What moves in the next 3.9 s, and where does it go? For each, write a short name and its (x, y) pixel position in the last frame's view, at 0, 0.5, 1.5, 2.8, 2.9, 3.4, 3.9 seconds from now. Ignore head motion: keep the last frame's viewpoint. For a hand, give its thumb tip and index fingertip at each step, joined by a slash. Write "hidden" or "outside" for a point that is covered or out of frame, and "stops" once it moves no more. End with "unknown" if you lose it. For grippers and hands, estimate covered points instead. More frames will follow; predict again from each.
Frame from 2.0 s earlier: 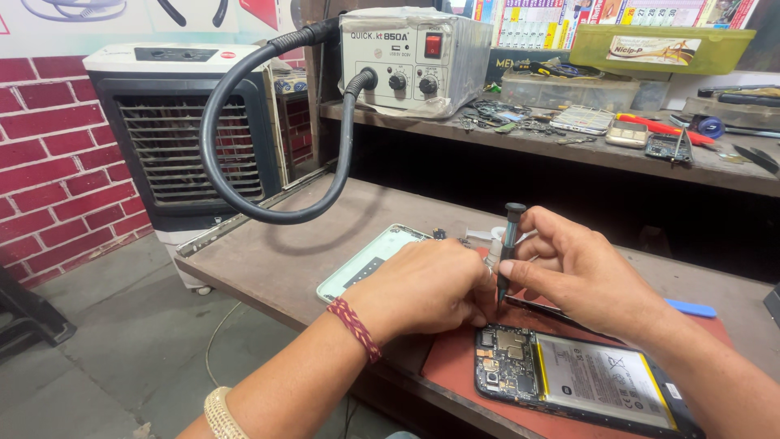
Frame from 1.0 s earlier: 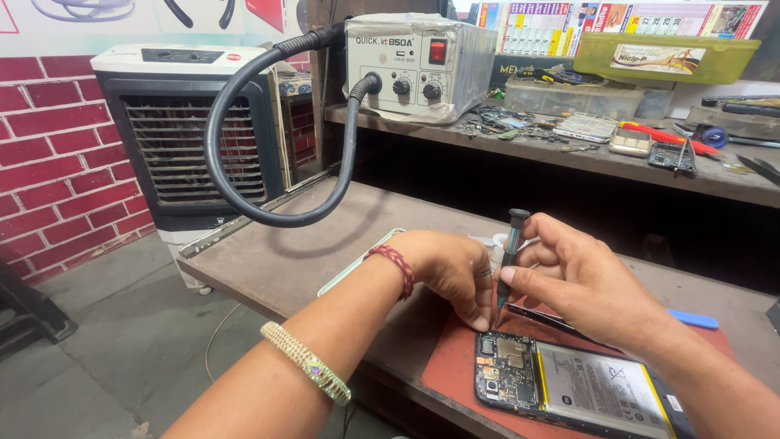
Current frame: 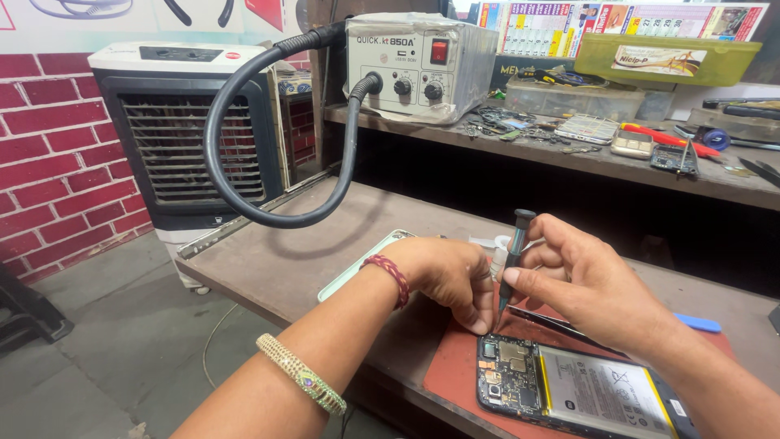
left hand: (472, 332)/(481, 325) (479, 331)/(496, 309) (473, 331)/(479, 320) stops
right hand: (510, 276)/(510, 259) (510, 275)/(510, 257) (505, 279)/(496, 252) stops

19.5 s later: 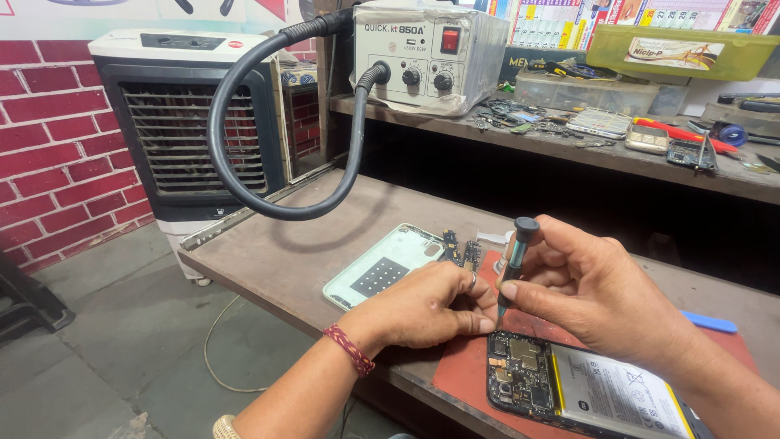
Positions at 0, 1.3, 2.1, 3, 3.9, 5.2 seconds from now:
left hand: (490, 328)/(484, 327) (488, 331)/(482, 328) (536, 248)/(521, 225) (522, 236)/(538, 218) (529, 246)/(525, 216) (534, 263)/(537, 224)
right hand: (516, 293)/(514, 262) (514, 291)/(514, 263) (513, 286)/(512, 263) (515, 295)/(509, 246) (506, 302)/(496, 293) (513, 298)/(504, 286)

